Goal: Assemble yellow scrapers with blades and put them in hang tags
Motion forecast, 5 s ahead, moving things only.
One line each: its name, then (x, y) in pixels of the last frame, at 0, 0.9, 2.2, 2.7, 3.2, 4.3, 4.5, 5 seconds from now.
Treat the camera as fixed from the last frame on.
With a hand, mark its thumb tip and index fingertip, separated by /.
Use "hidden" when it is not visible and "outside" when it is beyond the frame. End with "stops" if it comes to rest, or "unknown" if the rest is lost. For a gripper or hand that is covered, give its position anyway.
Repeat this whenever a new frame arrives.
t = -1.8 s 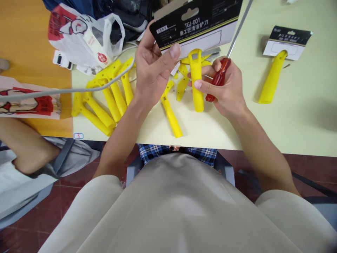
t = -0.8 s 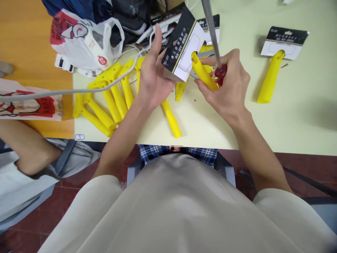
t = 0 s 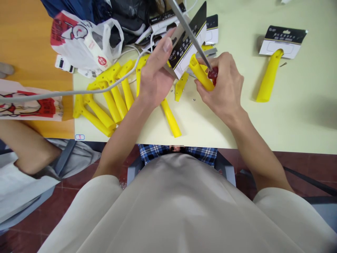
red-handled screwdriver: (200, 51) (207, 51) outside outside (331, 24) (172, 63) (174, 65) (192, 45)
black and white hang tag: (189, 42) (181, 45) outside (267, 39) (264, 44) (267, 41) stops
assembled yellow scraper: (201, 74) (197, 74) (293, 61) (249, 75) (248, 78) (253, 77) stops
yellow T-shaped scraper body: (168, 114) (168, 114) (168, 114) (168, 114) (168, 114) (169, 103) (166, 102) (157, 99)
yellow scraper cover plate: (181, 86) (181, 86) (181, 86) (181, 86) (181, 86) (180, 88) (180, 87) (185, 76)
left hand: (168, 49)/(180, 30) (174, 54)/(170, 36) (195, 177)/(205, 169) (194, 182)/(199, 177) (190, 161)/(191, 160) (179, 107)/(165, 86) (167, 104)/(164, 83) (164, 103)/(160, 84)
right hand: (199, 84)/(208, 68) (192, 86)/(206, 72) outside (275, 39)/(304, 37) (278, 52)/(304, 39) (181, 92)/(183, 82) (182, 89)/(186, 81) (188, 77)/(194, 75)

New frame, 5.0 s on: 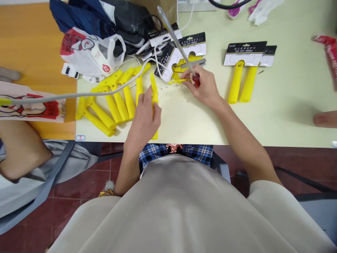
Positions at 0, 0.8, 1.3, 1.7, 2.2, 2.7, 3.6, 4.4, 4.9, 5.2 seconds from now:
red-handled screwdriver: (184, 56) (213, 47) (211, 51) (208, 52) (226, 52) (232, 53) (217, 58) (220, 54) stops
yellow T-shaped scraper body: (155, 100) (181, 76) (179, 85) (180, 87) (180, 88) (179, 88) (182, 91) stops
yellow scraper cover plate: (179, 82) (193, 72) (193, 80) (194, 78) (200, 62) (202, 54) (188, 68) (189, 72) stops
left hand: (161, 103)/(157, 88) (188, 57)/(191, 60) (179, 59)/(187, 67) (181, 65)/(187, 71) (183, 68)/(187, 70) (185, 69)/(186, 72) (185, 69)/(189, 65) (186, 70)/(192, 66) (189, 73)/(193, 67) (190, 74)/(194, 68)
right hand: (182, 82)/(187, 80) (194, 66)/(202, 69) (191, 72)/(203, 72) (189, 76)/(203, 74) (196, 63)/(213, 67) (203, 58)/(219, 64) (191, 71)/(204, 74) (192, 66)/(209, 71) stops

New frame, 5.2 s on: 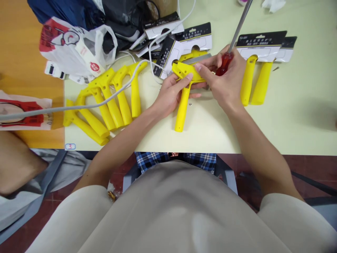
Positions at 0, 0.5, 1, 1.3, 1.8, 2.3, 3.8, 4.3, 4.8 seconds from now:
red-handled screwdriver: (233, 44) (232, 46) (234, 45) (233, 48) (232, 47) (230, 49) (228, 49) (235, 46) (282, 38)
yellow scraper cover plate: (192, 72) (189, 74) (192, 72) (193, 72) (192, 73) (191, 73) (190, 75) (189, 72) (185, 66)
left hand: (195, 72)/(199, 65) (199, 79)/(199, 69) (195, 74)/(201, 72) (195, 73)/(200, 75) (196, 76)/(200, 75) (198, 75)/(202, 75) (195, 76)/(201, 77) (192, 73)/(196, 73) (184, 67)/(194, 54)
right hand: (196, 63)/(217, 68) (192, 69)/(215, 70) (195, 65)/(217, 69) (195, 63)/(217, 69) (196, 65)/(217, 66) (195, 65)/(218, 67) (195, 69)/(214, 70) (204, 58)/(222, 66) (273, 16)/(262, 43)

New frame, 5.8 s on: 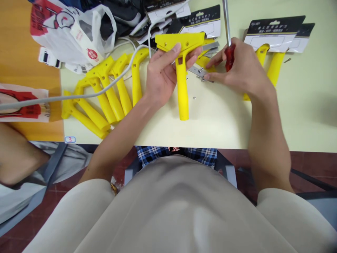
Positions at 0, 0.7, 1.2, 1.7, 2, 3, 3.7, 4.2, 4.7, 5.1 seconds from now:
red-handled screwdriver: (229, 41) (229, 41) (226, 37) (240, 31) (289, 12) (258, 27) (248, 30) (247, 26) (230, 12) (187, 3)
yellow T-shaped scraper body: (182, 74) (188, 82) (189, 84) (189, 84) (188, 83) (188, 82) (183, 82) (186, 84) (186, 92) (189, 86)
yellow scraper cover plate: (180, 41) (193, 56) (195, 58) (195, 58) (194, 58) (192, 55) (191, 54) (193, 58) (193, 66) (196, 60)
steel scraper blade: (199, 72) (207, 74) (213, 66) (212, 57) (227, 12) (206, 27) (197, 43) (198, 48) (204, 62) (190, 52)
left hand: (181, 45)/(192, 42) (192, 58)/(203, 57) (194, 60)/(204, 60) (192, 60)/(203, 56) (192, 60)/(199, 45) (194, 55)/(191, 36) (195, 53)/(196, 55) (201, 61)/(197, 61) (207, 69)/(200, 69) (201, 63)/(202, 62)
right hand: (206, 81)/(226, 63) (212, 79)/(226, 60) (215, 74)/(225, 59) (219, 63)/(230, 51) (245, 27)/(269, 14) (221, 48)/(235, 46) (216, 48)/(228, 52) (206, 54)/(225, 53) (198, 61)/(222, 44) (200, 56)/(204, 40)

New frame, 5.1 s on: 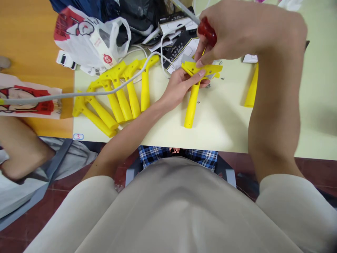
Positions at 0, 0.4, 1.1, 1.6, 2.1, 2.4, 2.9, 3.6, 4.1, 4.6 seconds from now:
red-handled screwdriver: (197, 21) (201, 22) (197, 24) (200, 24) (201, 25) (199, 23) (203, 21) (204, 26) (202, 26) (201, 26)
steel scraper blade: (197, 62) (197, 61) (203, 64) (201, 65) (202, 63) (204, 66) (204, 65) (202, 66) stops
left hand: (206, 72)/(207, 70) (205, 73)/(207, 71) (206, 74)/(207, 77) (206, 72)/(212, 73) (205, 73)/(208, 72) (207, 75)/(206, 75) (207, 74)/(205, 74) (204, 79)/(205, 76) stops
right hand: (206, 65)/(210, 52) (210, 67)/(211, 56) (208, 66)/(209, 43) (206, 66)/(209, 45) (203, 63)/(209, 44) (206, 62)/(211, 45) (207, 63)/(212, 45) (204, 60)/(209, 41) stops

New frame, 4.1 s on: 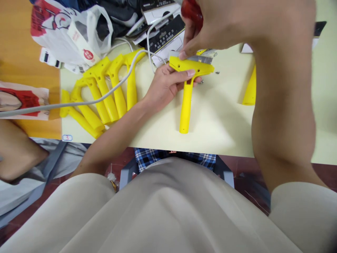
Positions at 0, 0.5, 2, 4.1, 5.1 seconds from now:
left hand: (194, 71)/(196, 68) (195, 70)/(198, 68) (195, 74)/(196, 70) (187, 58)/(194, 64) (189, 60)/(193, 64)
right hand: (191, 54)/(198, 30) (191, 56)/(196, 27) (194, 55)/(204, 37) unknown

